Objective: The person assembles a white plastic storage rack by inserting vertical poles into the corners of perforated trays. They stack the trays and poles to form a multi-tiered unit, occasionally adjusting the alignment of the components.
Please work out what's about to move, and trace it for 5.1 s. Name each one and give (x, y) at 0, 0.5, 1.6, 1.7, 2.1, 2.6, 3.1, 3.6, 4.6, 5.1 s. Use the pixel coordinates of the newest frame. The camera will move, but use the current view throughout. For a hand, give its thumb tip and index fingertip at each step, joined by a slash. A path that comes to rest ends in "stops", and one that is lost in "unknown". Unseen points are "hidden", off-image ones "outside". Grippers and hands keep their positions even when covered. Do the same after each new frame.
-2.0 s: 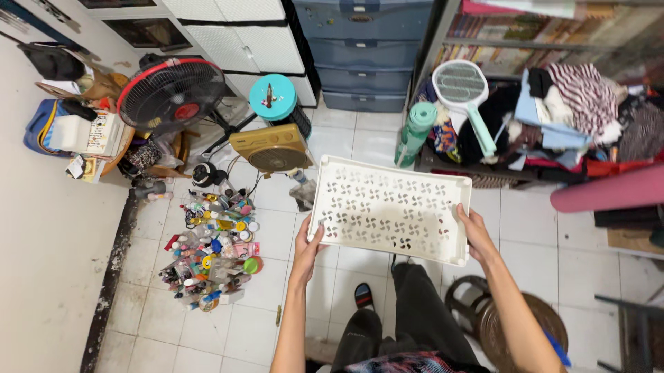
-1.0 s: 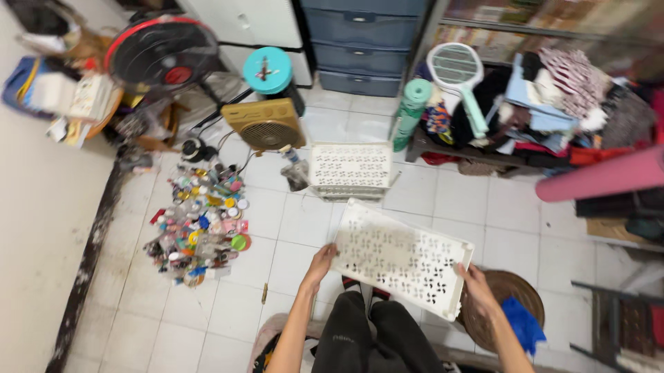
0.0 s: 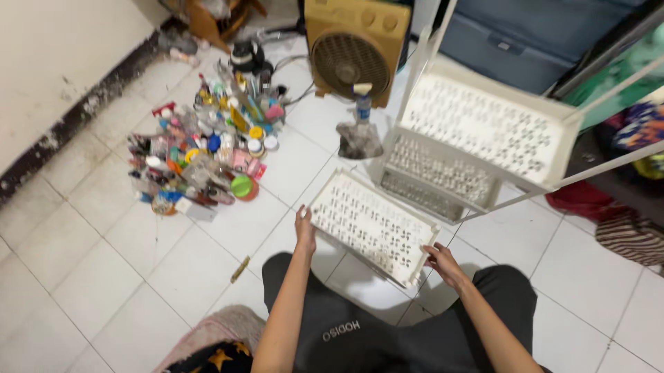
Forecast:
white perforated tray: (371, 228) (344, 219) (320, 199) stops
white tiered storage rack: (462, 150) (462, 150) (462, 150) (462, 150) (451, 135) (442, 139) (440, 158) (436, 172) (445, 167) (444, 163)
white plastic pole: (408, 91) (408, 91) (408, 91) (408, 91) (408, 91) (408, 91) (408, 91) (408, 91) (380, 107) (380, 103)
left hand: (308, 210)/(302, 206) (353, 243)/(344, 237) (337, 220)/(317, 218) (341, 208)/(321, 203) (381, 171)/(364, 158) (379, 154)/(380, 152) (376, 174)/(377, 174) (379, 159)/(372, 140) (381, 154)/(375, 135) (379, 155)/(378, 137)
right hand: (425, 249)/(425, 246) (378, 235)/(380, 234) (393, 216)/(415, 206) (408, 205)/(433, 197) (419, 180)/(425, 178) (422, 178)/(428, 179) (420, 195)/(425, 194) (378, 166)/(385, 150) (371, 139)/(370, 137) (366, 117)/(371, 138)

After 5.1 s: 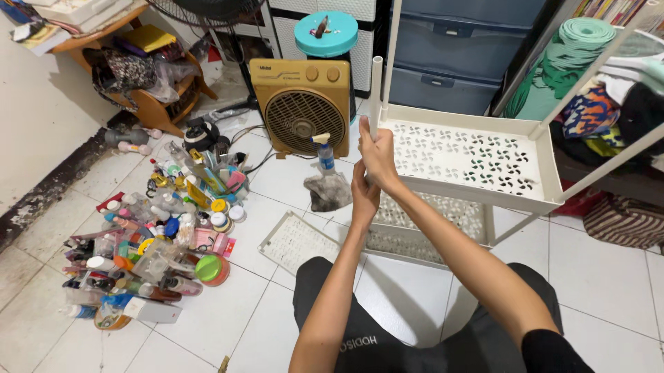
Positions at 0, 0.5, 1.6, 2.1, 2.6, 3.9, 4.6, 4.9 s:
white perforated tray: (302, 247) (302, 247) (302, 247) (302, 247) (302, 247) (307, 263) (299, 266) (297, 278)
white tiered storage rack: (446, 192) (444, 199) (455, 166) (462, 170) (460, 172) (446, 182) stops
white plastic pole: (375, 112) (396, 46) (448, 165) (395, 284) (385, 278) (377, 275) (375, 281) (366, 281)
left hand: (376, 178)/(372, 159) (381, 175)/(372, 160) (408, 164)/(397, 138) (404, 170)/(402, 139) (403, 172)/(399, 144) (311, 239)/(303, 228) (306, 323)/(302, 318) (285, 334)/(283, 320)
right hand: (362, 124)/(369, 151) (381, 51)/(377, 93) (438, 183)/(433, 180) (404, 299)/(403, 293) (396, 299)/(396, 286) (400, 267)/(403, 249) (391, 313)/(386, 303) (382, 312)/(380, 302)

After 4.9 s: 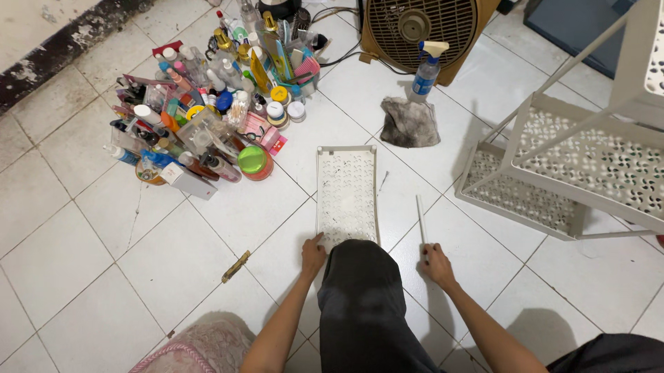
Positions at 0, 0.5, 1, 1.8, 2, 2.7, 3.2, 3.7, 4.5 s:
white perforated tray: (347, 197) (360, 173) (360, 172) (332, 178) (343, 170) (348, 167) (347, 176) (341, 184) (345, 201)
left hand: (320, 246)/(321, 232) (332, 231)/(334, 214) (359, 241)/(365, 229) (351, 236)/(354, 232) (325, 236)/(328, 231) (299, 207)/(315, 212) (314, 216)/(320, 234) (314, 204)/(323, 209) (334, 231)/(335, 240)
right hand: (425, 264)/(426, 253) (412, 230)/(422, 225) (385, 227)/(390, 232) (357, 203)/(350, 207) (366, 195)/(357, 202) (378, 194)/(373, 200) (374, 200)/(374, 206) (341, 233)/(344, 208) (408, 254)/(420, 245)

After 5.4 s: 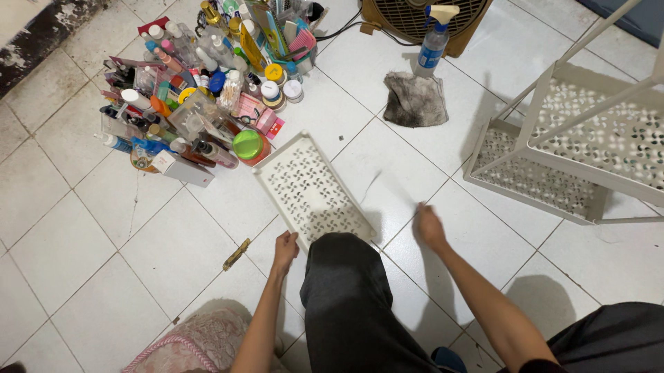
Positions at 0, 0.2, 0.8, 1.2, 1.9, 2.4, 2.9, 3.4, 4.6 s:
white perforated tray: (311, 192) (295, 194) (331, 195) (334, 189) (340, 195) stops
white tiered storage rack: (597, 126) (597, 126) (597, 126) (597, 126) (597, 126) (597, 126) (597, 126) (597, 126) (653, 96)
white plastic pole: (405, 192) (402, 179) (386, 188) (371, 172) (368, 169) (375, 169) (383, 169) stops
small white plastic hooks: hidden hidden hidden hidden hidden (377, 162) (397, 228) (380, 232) hidden
left hand: (296, 233)/(301, 237) (284, 235)/(292, 240) (315, 233)/(318, 235) (318, 221)/(319, 219) (294, 193)/(297, 190) (366, 119)/(386, 132) (366, 138)/(362, 140) (359, 218)/(359, 211) (652, 78)/(649, 46)
right hand: (423, 213)/(420, 203) (429, 208)/(428, 196) (408, 212)/(406, 203) (393, 208)/(389, 193) (392, 200)/(393, 185) (366, 170)/(371, 150) (399, 230)/(398, 228) (381, 231)/(383, 231) outside

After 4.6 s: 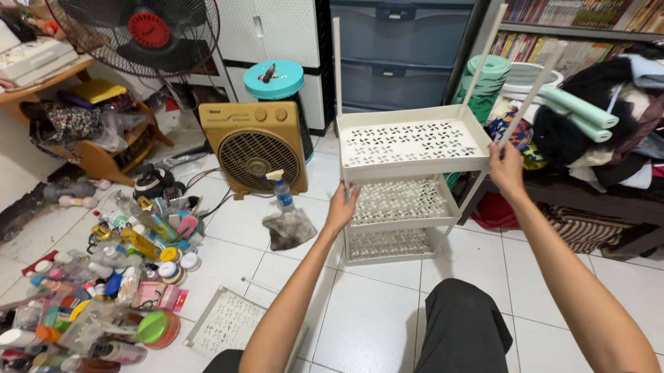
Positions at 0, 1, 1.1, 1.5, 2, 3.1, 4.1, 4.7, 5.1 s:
white tiered storage rack: (405, 181) (350, 208) (353, 209) (354, 205) (358, 200) (370, 202) (366, 197) stops
white plastic pole: (529, 98) (485, 141) (488, 142) (493, 131) (566, 75) (307, 306) (283, 298) stops
white plastic pole: (481, 60) (481, 60) (481, 60) (481, 60) (481, 60) (481, 60) (454, 64) (463, 66) (464, 61)
left hand: (359, 187)/(351, 174) (440, 193)/(427, 171) (444, 194)/(437, 185) (448, 197)/(443, 191) (449, 199)/(454, 174) (299, 206)/(310, 190) (405, 182)/(388, 181) stops
right hand: (493, 143)/(495, 145) (452, 158)/(443, 164) (453, 160)/(447, 170) (458, 156)/(451, 169) (542, 73)/(503, 84) (313, 313)/(312, 301) (433, 98)/(437, 101) (435, 96)/(436, 101) (439, 77)/(436, 106)

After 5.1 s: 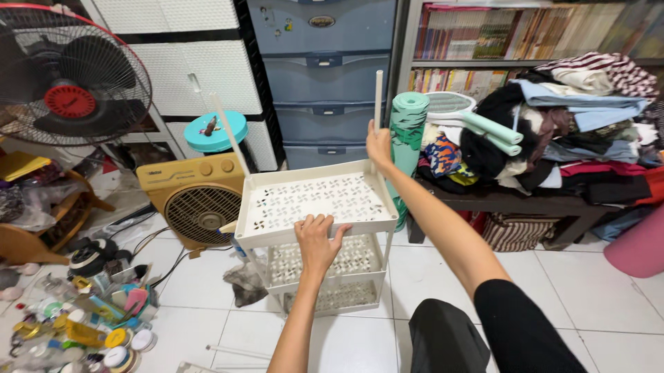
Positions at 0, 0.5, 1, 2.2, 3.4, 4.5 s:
white tiered storage rack: (320, 238) (322, 234) (323, 233) (322, 236) (314, 237) (335, 237)
white plastic pole: (378, 116) (379, 114) (379, 114) (343, 196) hidden hidden
white plastic pole: (231, 135) (231, 135) (231, 135) (231, 135) hidden (228, 180)
left hand: (352, 228)/(335, 228) (354, 227)/(337, 226) (354, 226)/(338, 225) (301, 227)/(294, 213) (259, 249)/(258, 225) (271, 215)/(256, 199)
right hand: (370, 120)/(372, 145) (373, 116)/(381, 139) (369, 138)/(374, 148) (358, 237)/(355, 230) (295, 309)/(295, 296) (240, 193)/(250, 188)

